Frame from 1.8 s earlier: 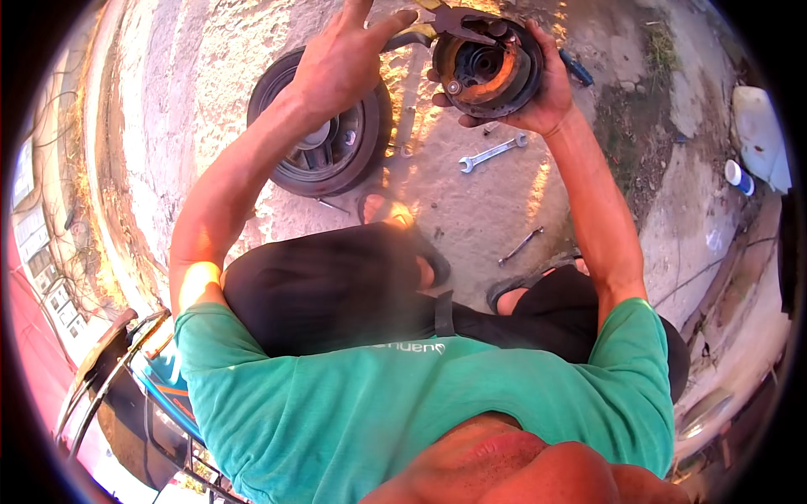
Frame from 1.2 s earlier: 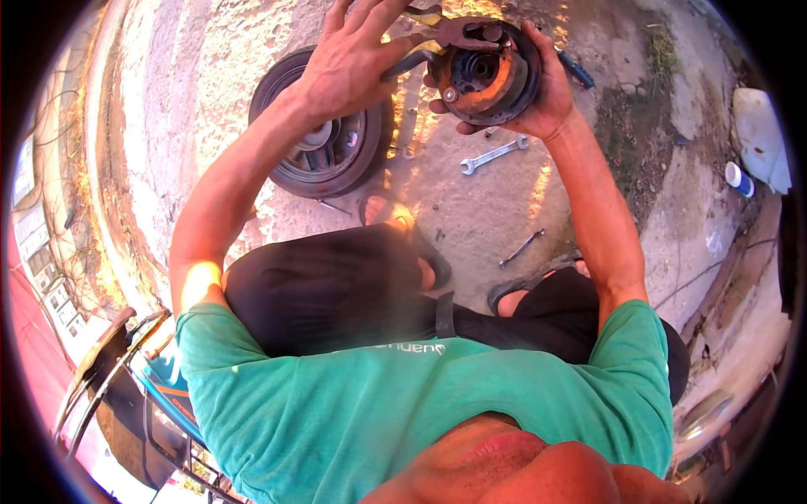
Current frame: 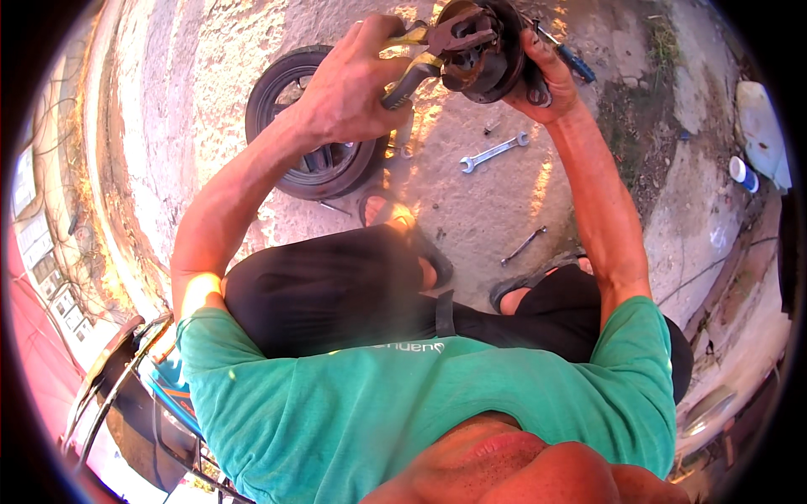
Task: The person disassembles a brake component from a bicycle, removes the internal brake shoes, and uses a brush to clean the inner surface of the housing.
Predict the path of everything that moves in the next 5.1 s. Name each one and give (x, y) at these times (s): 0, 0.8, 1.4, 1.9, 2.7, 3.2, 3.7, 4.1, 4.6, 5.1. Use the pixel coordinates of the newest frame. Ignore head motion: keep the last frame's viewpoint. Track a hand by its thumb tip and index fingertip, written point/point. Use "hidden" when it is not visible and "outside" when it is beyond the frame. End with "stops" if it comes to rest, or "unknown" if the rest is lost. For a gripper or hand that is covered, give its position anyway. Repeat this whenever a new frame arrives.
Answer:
round black drum brake assembly: (485, 50) (486, 43) (482, 47) (483, 51) (475, 57) (482, 41) (475, 46) (458, 22) outside outside
yellow and black pliers: (430, 49) (407, 33) (417, 23) (398, 20) (409, 51) (391, 76) (416, 111) (436, 140) stops
left hand: (397, 96)/(420, 64) (393, 82)/(416, 64) (417, 67)/(397, 76) (413, 38)/(401, 57) (400, 97)/(388, 104) (386, 124)/(380, 118) (410, 138)/(391, 116) (454, 51)/(433, 2) (415, 11)/outside (436, 11)/outside
right hand: (530, 41)/(475, 21) (545, 11)/outside (545, 15)/(462, 2) (546, 20)/(462, 7) (531, 31)/(463, 19) (518, 61)/outside (497, 26)/(464, 17) (463, 26)/outside (456, 19)/outside (469, 12)/outside

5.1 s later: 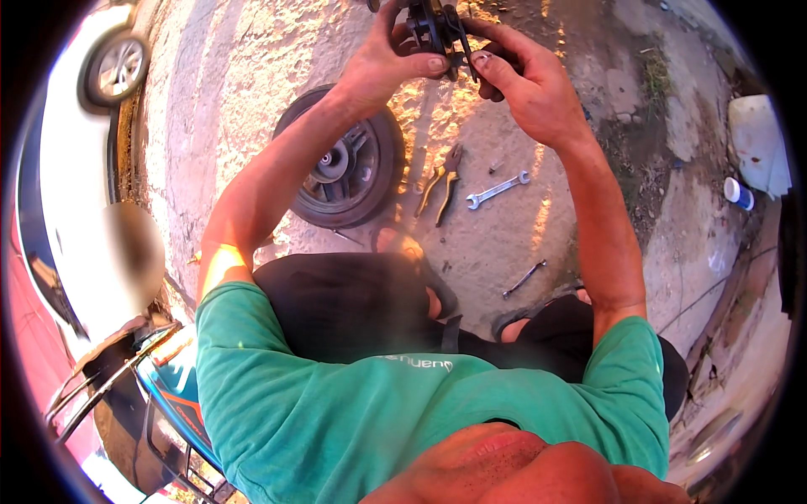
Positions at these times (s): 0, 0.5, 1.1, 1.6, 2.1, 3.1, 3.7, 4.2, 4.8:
round black drum brake assembly: (436, 28) outside stops
left hand: (446, 61)/outside (434, 16)/outside (438, 26)/outside (443, 27)/outside (452, 23)/outside stops
right hand: (472, 63)/(461, 29) (463, 32)/(464, 3) (461, 47)/(462, 14) (467, 52)/(467, 19) (462, 47)/(467, 16) (469, 46)/(472, 6) (473, 46)/(470, 4) (478, 45)/outside (472, 47)/(470, 14)

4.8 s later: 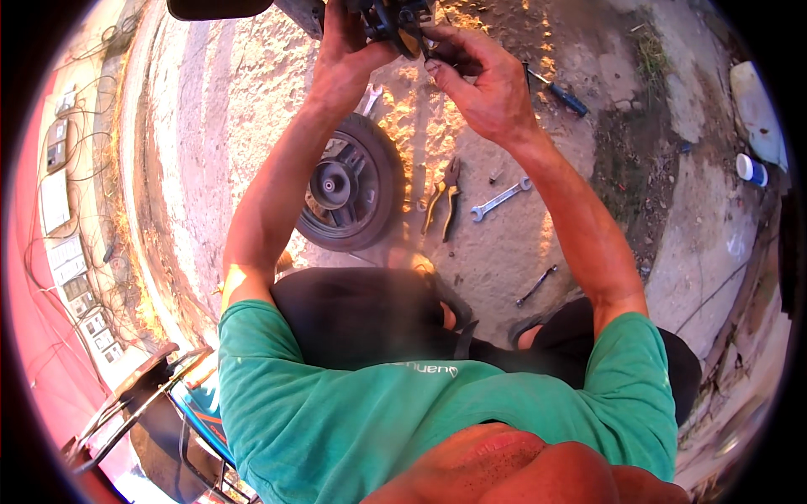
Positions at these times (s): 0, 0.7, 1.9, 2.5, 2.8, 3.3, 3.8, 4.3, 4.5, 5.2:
round black drum brake assembly: (388, 20) (384, 16) (382, 7) stops
thin metal brake rod: hidden hidden hidden (439, 59) (456, 62) (448, 57) (438, 52) (435, 60) (445, 69) (461, 71)
left hand: (407, 45)/outside (417, 26)/outside (394, 21)/outside (398, 23)/outside (406, 20)/outside (410, 19)/outside (404, 22)/outside (399, 20)/outside stops
right hand: (438, 67)/(430, 32) (439, 66)/(431, 32) (436, 17)/(438, 3) (431, 29)/(427, 36) (458, 35)/(453, 43) outside (420, 14)/(411, 18) (419, 41)/(413, 30) (439, 55)/(425, 44) (450, 59)/(429, 45)

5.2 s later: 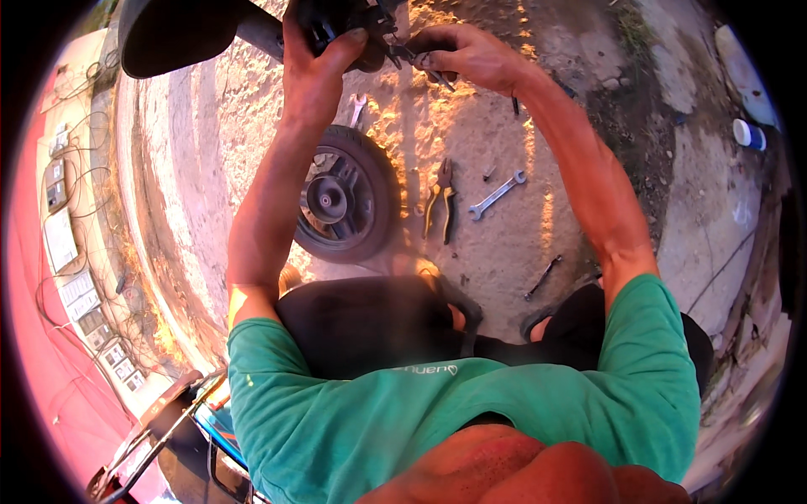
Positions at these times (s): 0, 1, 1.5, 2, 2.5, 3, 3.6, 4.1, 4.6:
thin metal brake rod: (436, 73) (395, 85) (398, 90) (403, 87) (403, 74) (400, 87) (406, 54) (398, 78) hidden
left hand: (356, 34)/outside (346, 28)/outside (329, 13)/outside (331, 18)/outside (331, 16)/outside (382, 35)/outside (365, 27)/outside stops
right hand: (423, 63)/(401, 51) (399, 40)/(380, 56) (394, 45)/(375, 74) (390, 46)/(389, 83) (388, 41)/(393, 89) (384, 52)/(375, 84) (417, 63)/(392, 56) (397, 65)/(382, 71) (394, 62)/(378, 72)

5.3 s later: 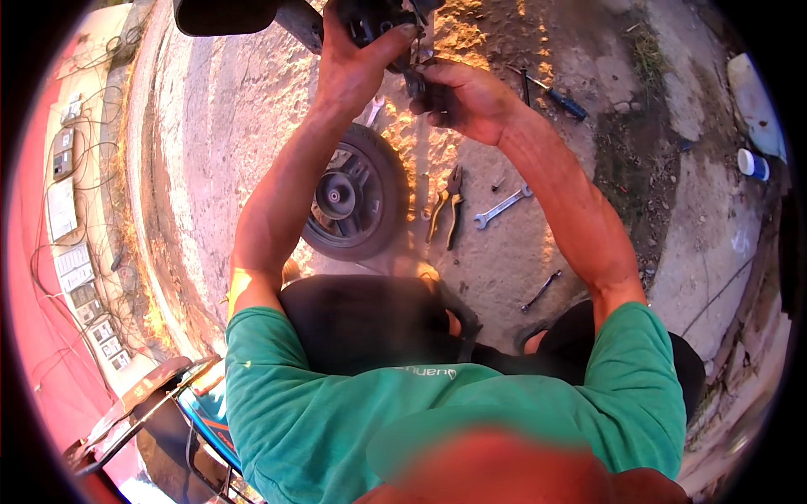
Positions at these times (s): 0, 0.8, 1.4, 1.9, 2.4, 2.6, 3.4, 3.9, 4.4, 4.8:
round black drum brake assembly: (377, 25) (384, 30) (383, 46) (386, 45) (388, 47) stops
thin metal brake rod: hidden (415, 84) (426, 119) (430, 127) (432, 127) stops
left hand: (401, 30)/outside (358, 3)/outside (339, 17)/outside (342, 15)/outside (345, 11)/outside (343, 12)/outside (348, 10)/outside stops
right hand: (421, 67)/(405, 74) (402, 67)/(403, 42) (391, 82)/(396, 52) (394, 85)/(399, 58) (398, 81)/(401, 57) (397, 85)/(403, 58) (402, 86)/(404, 57) (400, 88)/(404, 58) (404, 90)/(407, 58) (403, 91)/(412, 56)

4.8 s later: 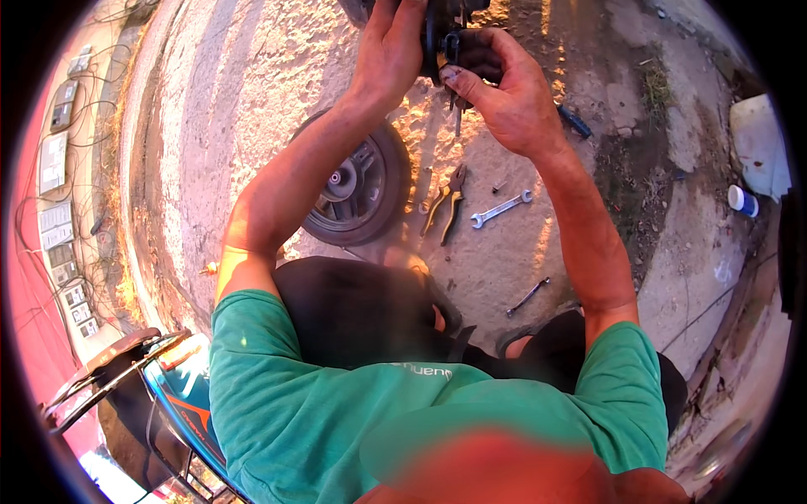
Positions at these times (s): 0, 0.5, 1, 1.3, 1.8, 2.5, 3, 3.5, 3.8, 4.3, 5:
round black drum brake assembly: (438, 35) (438, 37) (435, 37) (434, 36) (434, 39) (424, 39) (426, 63) (428, 90) (393, 72) (367, 83) (455, 226)
thin metal brake rod: (459, 120) (459, 120) (458, 119) (457, 119) (455, 119) (443, 123) (459, 85) (475, 48) (475, 48) hidden hidden
left hand: outside outside outside outside outside outside (298, 38)/(341, 27) (374, 71)/(390, 32) (315, 68)/(361, 16) (276, 79)/(357, 58) (389, 204)/(450, 159)
right hand: (442, 74)/(453, 45) (443, 74)/(452, 47) (441, 72)/(451, 45) (443, 72)/(449, 39) (443, 73)/(447, 41) (428, 81)/(434, 48) (416, 107)/(429, 83) (432, 150)/(435, 127) (395, 167)/(406, 155) (357, 180)/(368, 150) (405, 321)/(452, 294)

